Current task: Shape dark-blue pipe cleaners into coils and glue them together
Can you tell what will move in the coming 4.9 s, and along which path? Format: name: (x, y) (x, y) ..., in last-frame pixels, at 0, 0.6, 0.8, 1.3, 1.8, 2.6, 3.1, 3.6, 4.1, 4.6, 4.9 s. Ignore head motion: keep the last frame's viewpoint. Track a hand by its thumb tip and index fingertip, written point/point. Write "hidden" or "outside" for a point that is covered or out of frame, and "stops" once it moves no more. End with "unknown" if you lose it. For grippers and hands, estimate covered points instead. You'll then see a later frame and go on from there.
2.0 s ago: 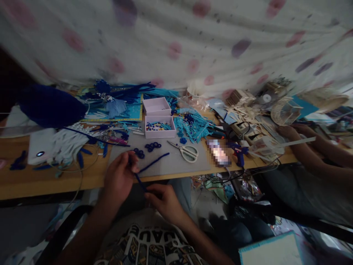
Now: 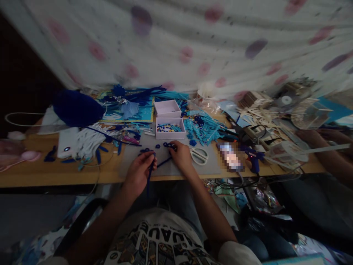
dark-blue pipe cleaner: (149, 177) (151, 177) (152, 178) (151, 183) (152, 185) (151, 178) (147, 171) (147, 170) (147, 171) stops
left hand: (156, 157)/(154, 154) (159, 160)/(154, 158) (161, 164)/(158, 161) (165, 167)/(161, 171) (165, 167)/(160, 172) (162, 163)/(159, 166) (142, 145)/(142, 148) (135, 145)/(137, 149) (137, 149)/(137, 151) (134, 149)/(133, 152) (136, 150)/(134, 154)
right hand: (169, 148)/(168, 143) (158, 160)/(156, 160) (160, 161)/(159, 163) (162, 162)/(163, 163) (163, 161)/(163, 164) (165, 155)/(159, 154) (153, 186)/(152, 196) (153, 190)/(154, 197) (155, 191)/(156, 200) stops

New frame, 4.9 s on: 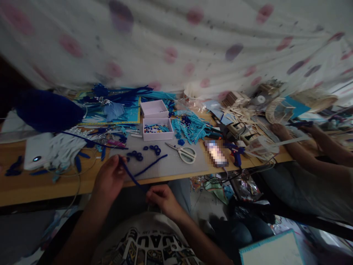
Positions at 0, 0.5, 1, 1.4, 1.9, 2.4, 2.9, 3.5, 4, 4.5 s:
dark-blue pipe cleaner: (132, 176) (134, 171) (132, 169) (130, 165) (130, 165) (130, 165) (130, 165) (131, 165) (132, 165) (136, 177)
left hand: (121, 154)/(119, 159) (134, 160)/(133, 160) (131, 158)/(130, 158) (132, 156)/(133, 155) (132, 155)/(134, 155) (132, 156)/(134, 155) (132, 155)/(134, 155) (133, 155)/(134, 155) (134, 155)/(135, 155) (137, 166)/(137, 164)
right hand: (146, 193)/(148, 204) (156, 180)/(155, 190) (186, 163)/(183, 163) (183, 163)/(180, 163) (182, 165)/(179, 164) (202, 156)/(203, 152) (193, 160)/(191, 158) (200, 154)/(202, 149) (200, 151)/(202, 146) (156, 149)/(157, 147)

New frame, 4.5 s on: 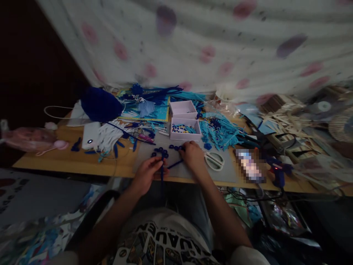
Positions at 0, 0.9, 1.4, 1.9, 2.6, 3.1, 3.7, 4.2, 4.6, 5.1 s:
dark-blue pipe cleaner: (162, 173) (183, 173) (185, 170) (187, 172) (188, 179) (188, 174) (190, 175) (191, 176) stops
dark-blue pipe cleaner: (175, 164) (184, 174) (187, 173) (189, 175) (191, 183) (190, 177) (191, 179) (192, 179) stops
coiled dark-blue pipe cleaner piece: (178, 148) (181, 153) (181, 153) (184, 156) (183, 159) stops
left hand: (165, 162)/(164, 161) (180, 159)/(179, 159) (181, 154)/(178, 156) (183, 155)/(179, 156) (183, 156)/(180, 159) (185, 158)/(182, 157) (187, 158)/(181, 158) (187, 156)/(181, 158) (188, 159)/(182, 161) (185, 160)/(185, 153)
right hand: (181, 150)/(182, 148) (181, 155)/(183, 156) (180, 160)/(182, 153) (184, 160)/(186, 156) (183, 166)/(185, 167) (184, 162)/(184, 162) (188, 160)/(185, 160) (191, 160)/(190, 159) (189, 161)/(191, 161) (188, 163)/(188, 160)

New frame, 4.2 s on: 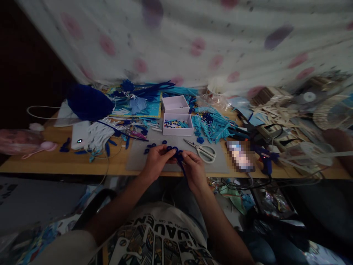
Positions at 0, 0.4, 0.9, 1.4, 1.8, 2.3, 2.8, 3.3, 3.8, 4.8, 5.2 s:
dark-blue pipe cleaner: (183, 169) (184, 166) (185, 167) (185, 167) (190, 169) (189, 169) (190, 170) (187, 171) (185, 173) (187, 177) (187, 176)
dark-blue pipe cleaner: (184, 172) (186, 169) (187, 170) (187, 170) (192, 171) (191, 171) (192, 172) (189, 174) (186, 176) (189, 180) (189, 179)
coiled dark-blue pipe cleaner piece: (175, 151) (175, 153) (174, 154) (176, 156) (178, 156) (178, 155) (178, 155) (179, 153) (180, 153) (182, 156) (183, 156)
left hand: (178, 150)/(173, 153) (179, 153)/(174, 155) (177, 154)/(177, 148) (180, 159)/(178, 153) (183, 158)/(177, 154) (183, 159)/(177, 154) (184, 160)/(178, 151) (183, 157)/(177, 147) (180, 155)/(178, 146) (179, 153)/(175, 149) (180, 154)/(177, 150)
right hand: (183, 153)/(182, 153) (181, 155)/(183, 154) (179, 157)/(179, 154) (180, 160)/(180, 154) (186, 160)/(185, 155) (184, 161)/(184, 160) (185, 162)/(184, 159) (185, 161)/(186, 160) (184, 162)/(185, 163) (183, 164)/(185, 167) (181, 162)/(180, 167)

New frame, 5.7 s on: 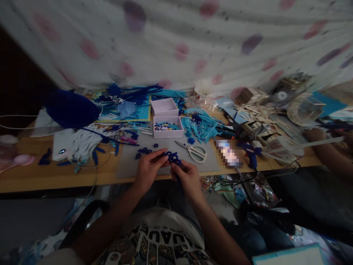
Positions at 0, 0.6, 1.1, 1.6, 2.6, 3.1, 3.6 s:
left hand: (170, 157)/(167, 148) (168, 156)/(166, 149) (170, 159)/(168, 154) (170, 159)/(166, 156) (170, 157)/(164, 155) (170, 157)/(164, 155) (174, 159)/(171, 158)

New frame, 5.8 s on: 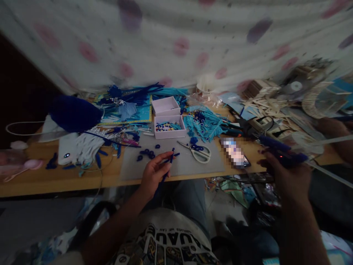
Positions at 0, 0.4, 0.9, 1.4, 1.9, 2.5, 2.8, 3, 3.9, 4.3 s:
dark-blue pipe cleaner: (167, 172) (170, 176) (169, 181) (169, 179) (167, 181) stops
dark-blue pipe cleaner: (165, 174) (170, 179) (168, 185) (168, 184) (167, 185) stops
blue hot glue gun: (281, 151) (216, 176) (201, 171) (200, 170) stops
left hand: (173, 164)/(173, 153) (178, 171)/(175, 152) (177, 176)/(174, 153) stops
right hand: (261, 152)/(261, 152) (208, 177)/(208, 182) (198, 173)/(199, 174) (197, 172)/(196, 169) (196, 172)/(195, 170) (195, 172)/(195, 173) (195, 174)/(195, 173) (195, 175)/(195, 174) (196, 173)/(198, 176) (195, 174)/(198, 179)

